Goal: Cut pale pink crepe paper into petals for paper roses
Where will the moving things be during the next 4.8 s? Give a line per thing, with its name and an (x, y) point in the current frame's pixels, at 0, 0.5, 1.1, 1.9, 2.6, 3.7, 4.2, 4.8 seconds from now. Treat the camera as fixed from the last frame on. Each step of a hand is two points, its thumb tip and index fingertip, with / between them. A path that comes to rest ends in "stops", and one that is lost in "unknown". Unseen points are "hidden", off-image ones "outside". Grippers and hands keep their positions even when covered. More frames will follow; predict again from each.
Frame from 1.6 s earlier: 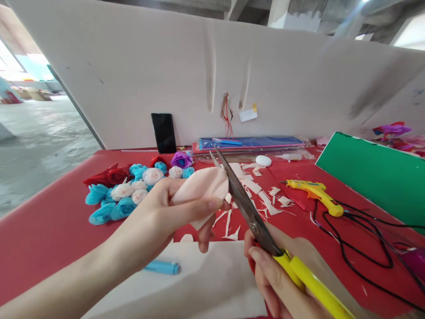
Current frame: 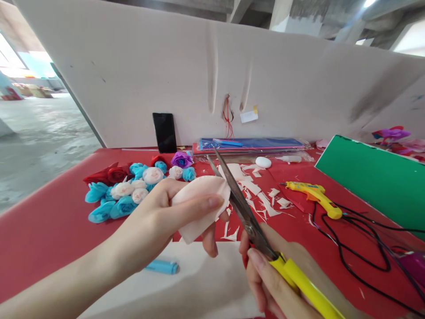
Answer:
scissors with yellow and red handles: (258, 237) (259, 222) (289, 199) (305, 194) (287, 196) (261, 232) (300, 199) (328, 207)
folded pale pink crepe paper petal: (202, 204) (197, 197) (227, 239) (245, 233) (226, 233) (213, 211) (238, 258) (246, 277)
left hand: (227, 198)/(212, 248) (222, 195)/(199, 240) (252, 234)/(251, 272) (248, 230)/(236, 242) (240, 219)/(242, 264) (228, 196)/(224, 236) (259, 239)/(258, 303) (256, 255)/(281, 300)
right hand: (241, 244)/(239, 260) (246, 231)/(246, 245) (250, 230)/(262, 223) (257, 215)/(275, 199) (257, 208)/(255, 206) (243, 249)/(244, 256) (257, 222)/(263, 210) (267, 232)/(284, 218)

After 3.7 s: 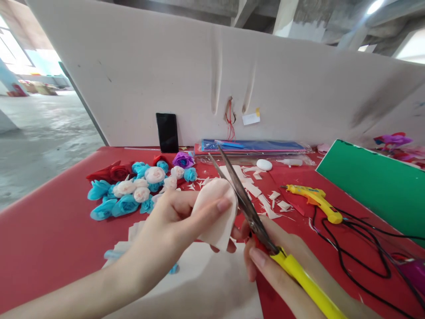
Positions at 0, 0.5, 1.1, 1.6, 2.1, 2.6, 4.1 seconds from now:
scissors with yellow and red handles: (262, 234) (302, 201) (329, 210) (313, 195) (306, 205) (289, 207) (255, 244)
folded pale pink crepe paper petal: (215, 211) (240, 258) (247, 277) (246, 243) (245, 241) (230, 220) (218, 204)
left hand: (230, 197)/(226, 237) (261, 240)/(258, 304) (258, 256)/(281, 301) (258, 252)/(243, 255) (261, 248)/(256, 290) (247, 223)/(266, 274) (233, 207)/(230, 247)
right hand: (244, 250)/(244, 257) (259, 223)/(264, 212) (269, 233)/(285, 220) (264, 224)/(279, 206) (257, 234)/(263, 222) (257, 226)/(250, 221) (233, 254)/(225, 253)

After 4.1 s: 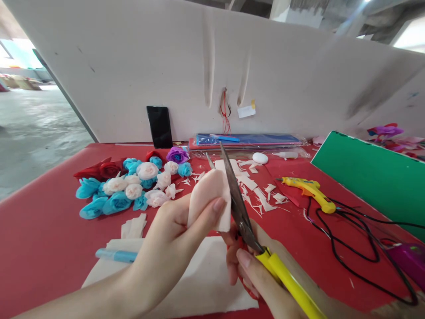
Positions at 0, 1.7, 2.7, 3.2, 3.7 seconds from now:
scissors with yellow and red handles: (250, 237) (265, 221) (251, 236) (251, 238) (250, 239)
folded pale pink crepe paper petal: (211, 198) (198, 196) (202, 199) (204, 200) (207, 205)
left hand: (225, 200)/(223, 241) (214, 195)/(208, 238) unknown
right hand: (227, 247)/(219, 247) (231, 238)/(257, 285) (229, 254)/(224, 258) unknown

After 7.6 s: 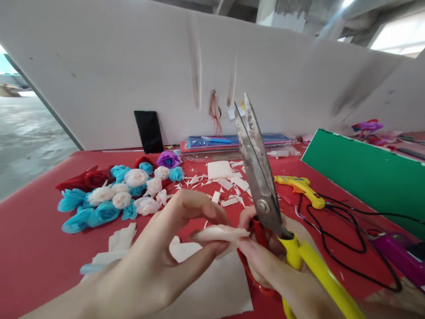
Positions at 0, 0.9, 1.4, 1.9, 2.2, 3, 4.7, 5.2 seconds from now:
scissors with yellow and red handles: (270, 218) (266, 196) (262, 219) (278, 209) (278, 204) (288, 191) hidden (247, 226)
folded pale pink crepe paper petal: (219, 236) (227, 238) (221, 258) (225, 253) (224, 252) (228, 220) (188, 191) (181, 192)
right hand: (228, 235)/(239, 239) (240, 214)/(232, 208) (231, 246)/(236, 227) (232, 247)/(256, 221) (235, 235)/(257, 214) (242, 221)/(258, 201) unknown

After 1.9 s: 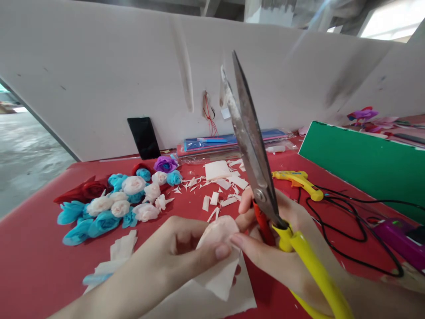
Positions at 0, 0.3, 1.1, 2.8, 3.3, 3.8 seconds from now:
scissors with yellow and red handles: (268, 206) (268, 200) (278, 187) hidden (242, 225) (242, 225)
folded pale pink crepe paper petal: (219, 253) (218, 252) (220, 220) (178, 195) (171, 196) (168, 194)
left hand: (235, 247)/(229, 279) (242, 250)/(255, 296) (199, 221)/(200, 229) (185, 198)/(183, 191) (178, 199)/(172, 198) (176, 197)/(172, 192)
right hand: (226, 247)/(247, 219) (228, 234)/(248, 213) (234, 220)/(249, 199) unknown

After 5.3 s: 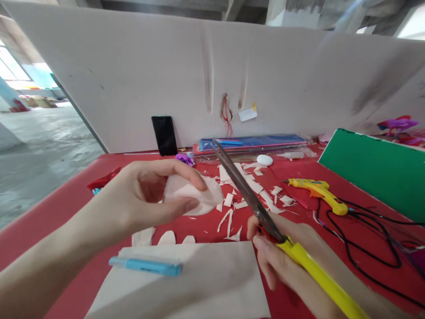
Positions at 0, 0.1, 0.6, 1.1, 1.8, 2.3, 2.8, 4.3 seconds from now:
scissors with yellow and red handles: (268, 224) (267, 226) (262, 233) (261, 234) (272, 200) (281, 194) (282, 192) (275, 191)
folded pale pink crepe paper petal: (193, 195) (193, 195) (194, 194) (197, 196) (226, 221) (232, 212) (237, 226) (234, 218)
left hand: (195, 196)/(197, 195) (195, 200)/(198, 195) (202, 197)/(199, 195) (200, 200)/(202, 196) (231, 232)/(234, 177) (229, 204)/(228, 214) (213, 241)/(237, 257) (250, 234)/(247, 281)

